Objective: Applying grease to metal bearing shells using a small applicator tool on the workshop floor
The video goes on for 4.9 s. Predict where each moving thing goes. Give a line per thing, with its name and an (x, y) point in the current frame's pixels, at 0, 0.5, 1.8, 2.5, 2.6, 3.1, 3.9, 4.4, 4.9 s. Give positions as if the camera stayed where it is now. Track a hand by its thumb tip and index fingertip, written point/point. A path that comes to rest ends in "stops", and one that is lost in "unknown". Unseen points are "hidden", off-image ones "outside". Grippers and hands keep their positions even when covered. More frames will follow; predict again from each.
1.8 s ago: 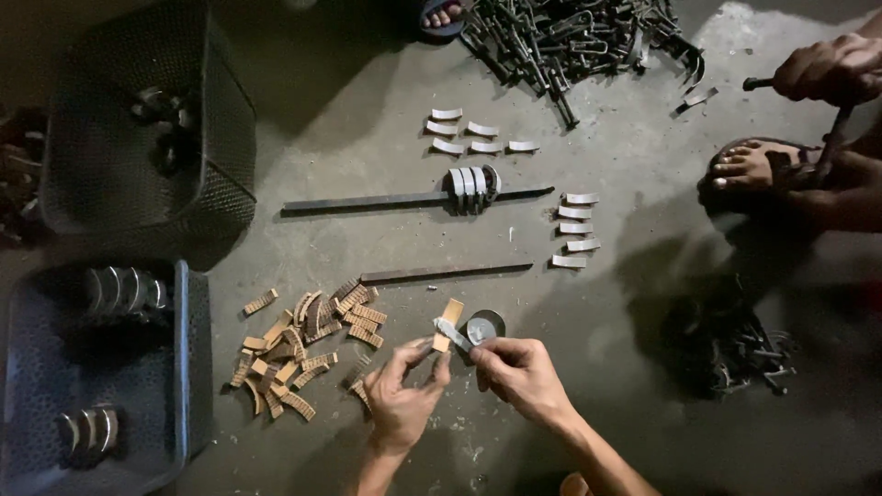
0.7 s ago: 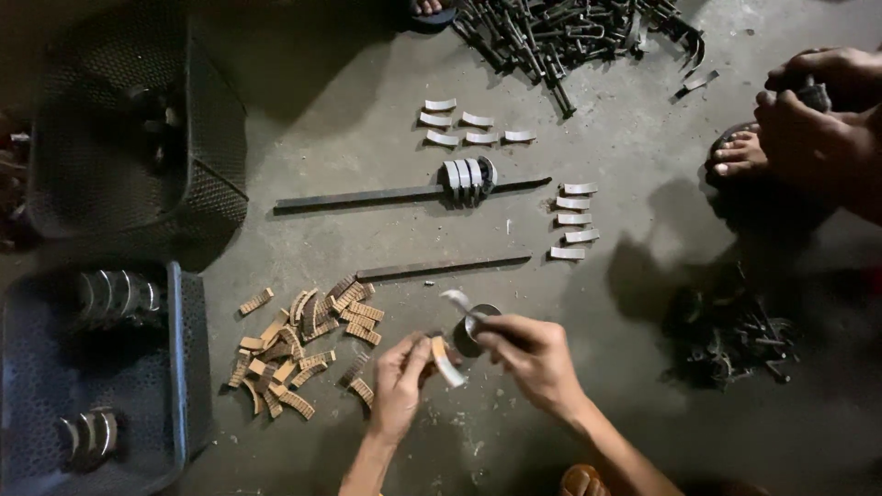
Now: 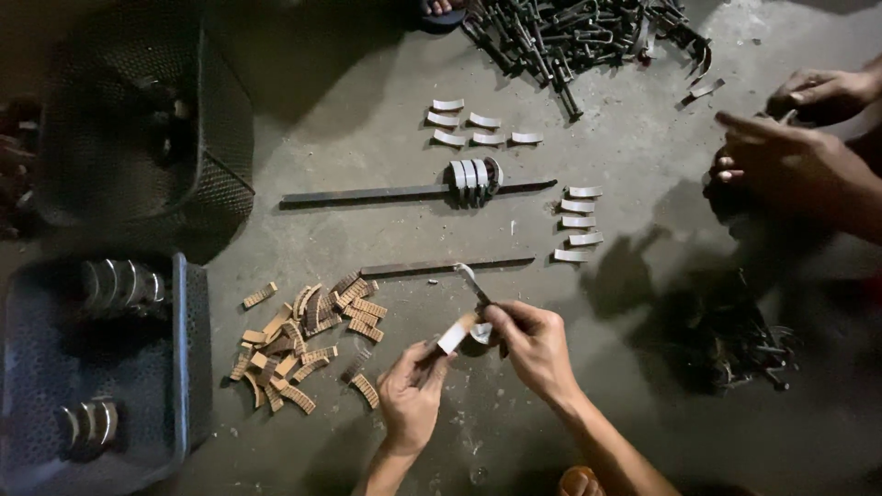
small metal grease applicator: (477, 289) (473, 328) (529, 378) (502, 324) (499, 328) (490, 340) (493, 333) (491, 324) (519, 305)
curved tan bearing shell: (456, 332) (441, 324) (524, 128) stops
curved tan bearing shell: hidden hidden hidden hidden hidden (305, 328) (469, 323) (462, 327) (436, 356)
left hand: (450, 359)/(440, 340) (441, 355)/(425, 344) (515, 129)/(516, 119) (261, 310)/(264, 302) (265, 325)/(274, 309) (287, 329)/(279, 308) (468, 357)/(452, 343) (458, 359)/(440, 352) (419, 352)/(424, 334)
right hand: (487, 316)/(480, 321) (488, 344)/(479, 346) (554, 377)/(552, 377) (513, 342)/(517, 333) (509, 347)/(513, 337) (499, 359)/(502, 348) (508, 346)/(497, 352) (507, 341)/(504, 339) (527, 332)/(519, 325)

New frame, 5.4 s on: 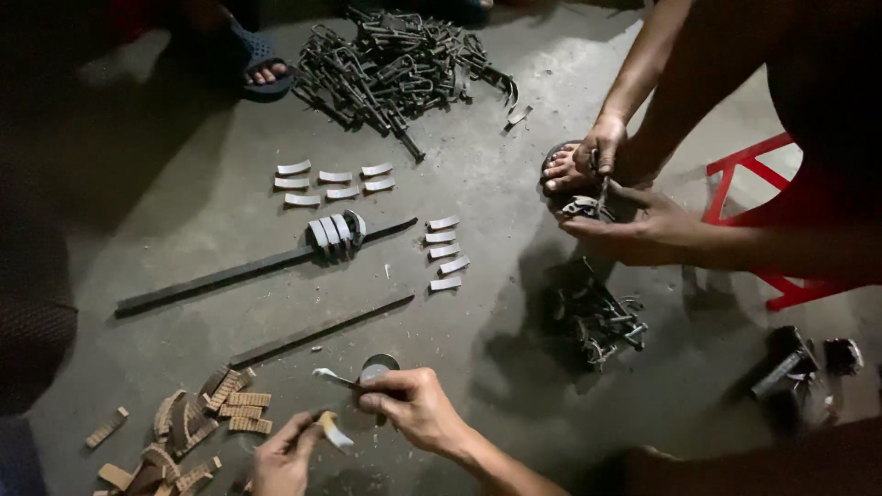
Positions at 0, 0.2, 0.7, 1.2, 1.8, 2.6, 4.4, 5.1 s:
small metal grease applicator: (342, 382) (362, 388) (345, 406) (332, 432) (333, 455) (306, 460) (326, 420) (372, 338)
curved tan bearing shell: (333, 431) (313, 438) (307, 422) (313, 424) (306, 428) (301, 447) (237, 458) (260, 443)
metal clamp with curved shoe: (587, 207) (587, 207) (587, 207) (587, 207) (523, 264) outside hidden hidden
left hand: (317, 434)/(322, 417) (299, 434)/(304, 427) (328, 446)/(324, 428) (332, 438)/(343, 442) (335, 463)/(338, 464) (306, 464)/(318, 473) (327, 423)/(329, 428) (299, 426)/(290, 420)
right hand: (363, 406)/(354, 395) (381, 405)/(373, 401) (372, 423)/(358, 398) (463, 356)/(442, 340) (546, 280)/(535, 253) (393, 455)/(363, 461) unknown

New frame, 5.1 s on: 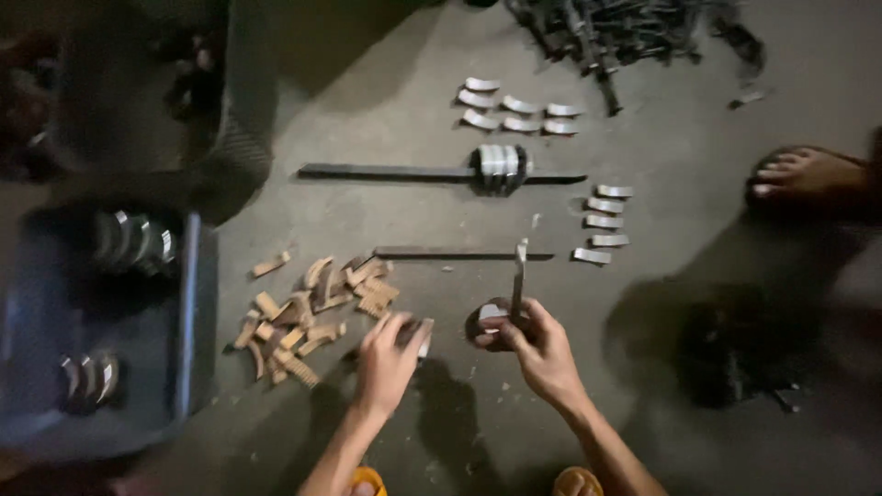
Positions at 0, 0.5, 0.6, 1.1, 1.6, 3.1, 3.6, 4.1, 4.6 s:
small metal grease applicator: (518, 282) (641, 303) (779, 365) outside outside (512, 317) (498, 334) (490, 339) (493, 332)
curved tan bearing shell: (425, 339) (457, 324) hidden hidden hidden (421, 347) (437, 330) (453, 338) (445, 337)
curved dark metal shoe piece: hidden (840, 257) (840, 257) (840, 257) (796, 318) hidden hidden hidden hidden
right hand: (502, 325)/(496, 304) (659, 328)/(646, 311) (820, 348)/(773, 336) outside outside (520, 338)/(517, 310) (514, 358)/(501, 367) (508, 357)/(495, 362) (503, 346)/(501, 355)

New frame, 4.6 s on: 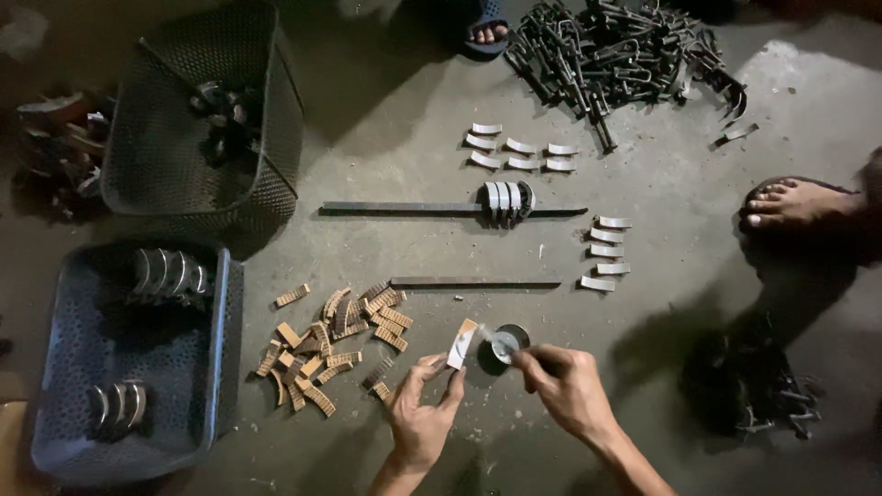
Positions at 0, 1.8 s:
curved tan bearing shell: (462, 343) (522, 143)
left hand: (460, 375)/(445, 367) (506, 143)/(505, 133)

